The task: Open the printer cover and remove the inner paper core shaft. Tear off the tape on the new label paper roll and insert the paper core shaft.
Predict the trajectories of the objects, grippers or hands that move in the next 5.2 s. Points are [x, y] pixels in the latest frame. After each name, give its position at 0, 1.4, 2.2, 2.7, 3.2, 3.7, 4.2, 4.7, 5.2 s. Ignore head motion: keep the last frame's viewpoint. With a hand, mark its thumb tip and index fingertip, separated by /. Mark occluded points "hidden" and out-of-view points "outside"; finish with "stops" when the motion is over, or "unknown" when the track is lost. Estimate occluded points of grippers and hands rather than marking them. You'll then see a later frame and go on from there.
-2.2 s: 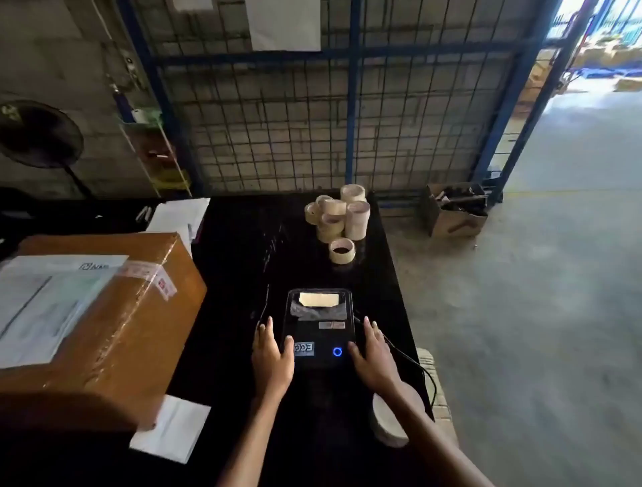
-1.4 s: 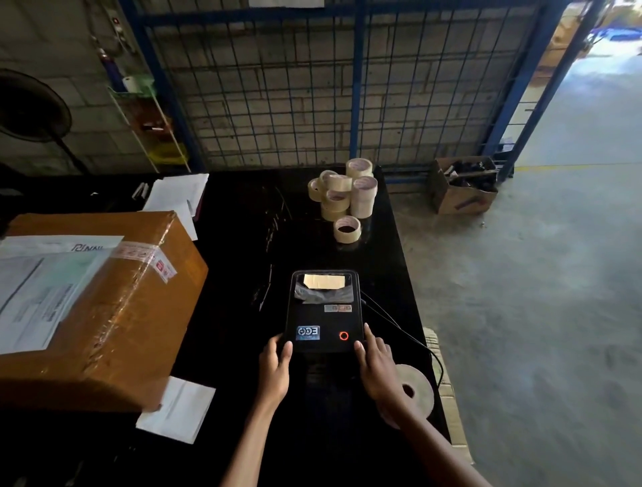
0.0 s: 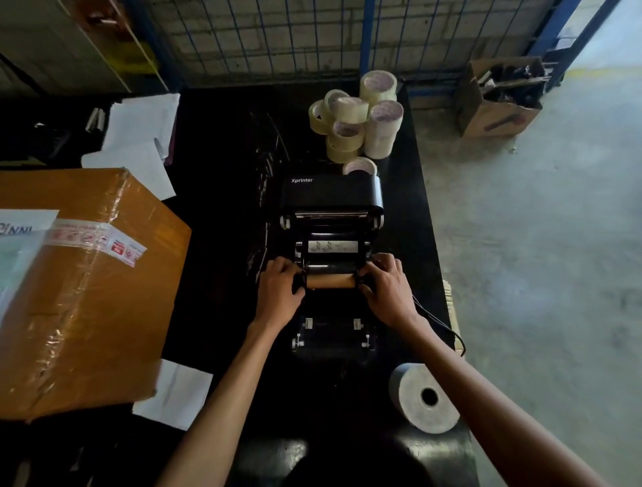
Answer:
brown cardboard core: [331, 281] outside outside outside outside stops
black plastic roll shaft: hidden [417, 433] [392, 466] [396, 460] stops
white label paper roll: [424, 398] [424, 398] [424, 398] [424, 398] [425, 396] [431, 388] [400, 391] [383, 397] [356, 397]
orange tape strip: hidden hidden hidden hidden hidden [478, 460] [455, 477] outside [427, 433]
left hand: [302, 288]/[297, 272] [316, 428]/[301, 392] [318, 424]/[320, 405] [345, 405]/[344, 386] [401, 386]/[407, 376] [425, 385]/[414, 366] [400, 396]/[377, 363] [385, 404]/[366, 374] [351, 403]/[340, 376]
right hand: [361, 289]/[361, 274] [426, 434]/[424, 438] [427, 477]/[427, 479] [443, 456]/[457, 441] [414, 430]/[427, 398] [447, 424]/[444, 391] [426, 414]/[417, 383] [439, 443]/[440, 436] [418, 405]/[428, 383]

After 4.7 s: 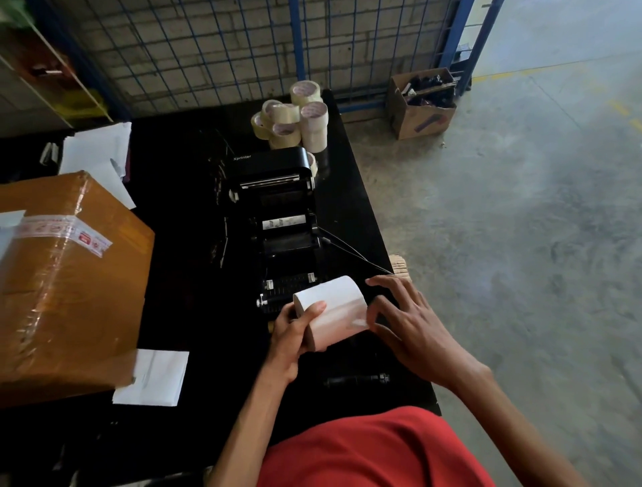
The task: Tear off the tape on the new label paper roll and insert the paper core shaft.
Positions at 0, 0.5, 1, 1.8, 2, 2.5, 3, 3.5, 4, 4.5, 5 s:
black plastic roll shaft: [357, 381] [357, 381] [357, 381] [371, 313] [366, 312] [363, 327] [340, 295] [349, 307] [320, 324] hidden hidden
black shaft end disc: hidden hidden hidden hidden hidden hidden hidden hidden [286, 331] [317, 319] [307, 300]
white label paper roll: [331, 312] [310, 318] [315, 329] [310, 327] [309, 326] [328, 329] [369, 299] [379, 311] [357, 321] [353, 317] [346, 299]
orange tape strip: [361, 323] [373, 339] stops
left hand: [326, 305]/[316, 301] [301, 312]/[295, 307] [307, 323]/[301, 316] [297, 322]/[306, 321] [295, 322]/[304, 321] [316, 319]/[321, 315] [299, 281]/[314, 294] [284, 360]/[270, 356] [292, 313]/[281, 316] [311, 307]/[310, 306] [307, 306]/[304, 304]
right hand: [370, 322]/[370, 318] [373, 336]/[380, 319] [386, 374]/[385, 370] [407, 312]/[402, 309] [401, 312]/[395, 305] [363, 319]/[359, 319] [393, 297]/[382, 283] [403, 306]/[388, 293] [379, 307]/[371, 308] [379, 310]/[377, 315] [374, 294]/[373, 299]

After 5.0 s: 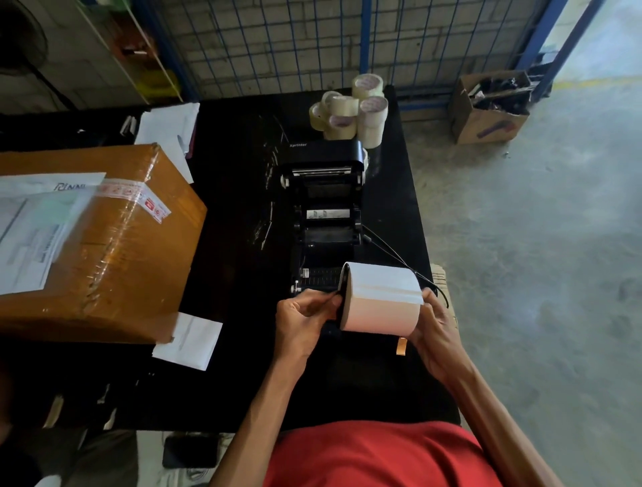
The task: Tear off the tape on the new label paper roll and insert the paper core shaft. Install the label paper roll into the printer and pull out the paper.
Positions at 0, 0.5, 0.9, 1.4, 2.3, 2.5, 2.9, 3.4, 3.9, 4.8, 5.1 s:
black shaft end disc: [342, 294] [307, 246] hidden hidden hidden hidden hidden hidden hidden hidden hidden
white label paper roll: [381, 299] [345, 245] [326, 219] [325, 237] stops
left hand: [341, 300]/[338, 297] [303, 249]/[305, 244] [292, 223]/[292, 221] [293, 237]/[294, 235] [290, 243]/[295, 238] [290, 245]/[298, 237] [295, 251]/[298, 246] [305, 235]/[304, 217] [296, 239]/[307, 253] [308, 264]/[304, 269] [307, 258]/[304, 262]
right hand: [413, 300]/[410, 305] [379, 248]/[384, 246] [354, 224]/[353, 213] [352, 233]/[351, 224] [350, 243]/[351, 235] [352, 246]/[352, 237] [351, 244]/[351, 236] [332, 234]/[330, 219] [340, 254]/[335, 245] [346, 261]/[356, 256] [347, 258]/[353, 256]

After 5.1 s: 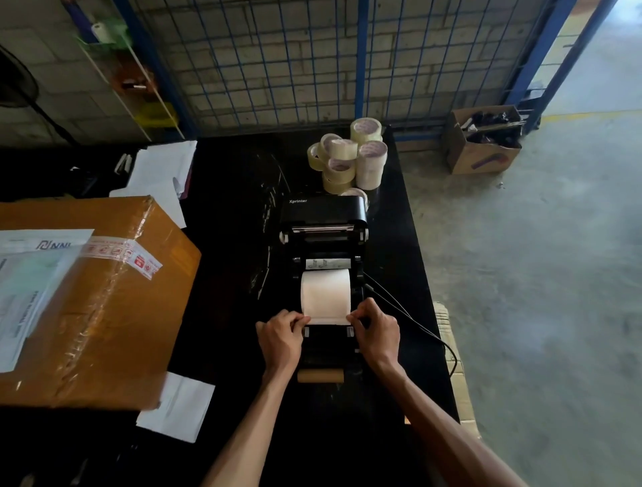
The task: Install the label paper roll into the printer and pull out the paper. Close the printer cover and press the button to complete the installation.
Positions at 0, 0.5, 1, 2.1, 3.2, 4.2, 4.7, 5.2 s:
black printer cover: [323, 218] [323, 218] [323, 218] [323, 218] [323, 218] [323, 218] [326, 218] [325, 289]
white label paper roll: [326, 295] [321, 289] [322, 296] [324, 316] [325, 331] [322, 335] [310, 404] [310, 404]
left hand: [308, 317]/[304, 321] [307, 320]/[299, 323] [336, 353]/[322, 325] [329, 380]/[325, 339] [320, 369]/[327, 346] [305, 380]/[297, 397] [281, 210]/[278, 216] [275, 310]/[280, 327]
right hand: [350, 318]/[357, 317] [348, 319]/[358, 310] [350, 320]/[355, 302] [350, 373]/[348, 345] [347, 362]/[347, 353] [348, 383]/[355, 399] [365, 201]/[365, 219] [367, 303]/[362, 309]

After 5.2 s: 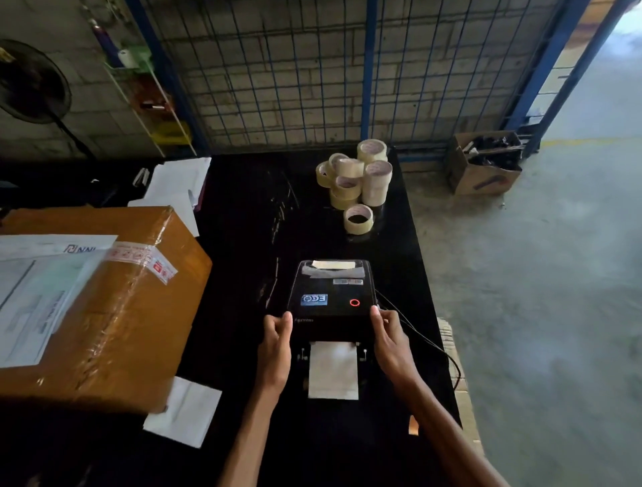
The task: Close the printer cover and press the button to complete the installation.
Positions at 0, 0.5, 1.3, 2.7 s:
black printer cover: [333, 296] [333, 314] [333, 316] [334, 320]
left hand: [286, 313]/[290, 331] [300, 349]/[292, 357] [298, 350]/[295, 336] [299, 350]/[297, 340]
right hand: [374, 309]/[369, 316] [367, 348]/[369, 347] [366, 351]/[380, 333] [367, 351]/[373, 332]

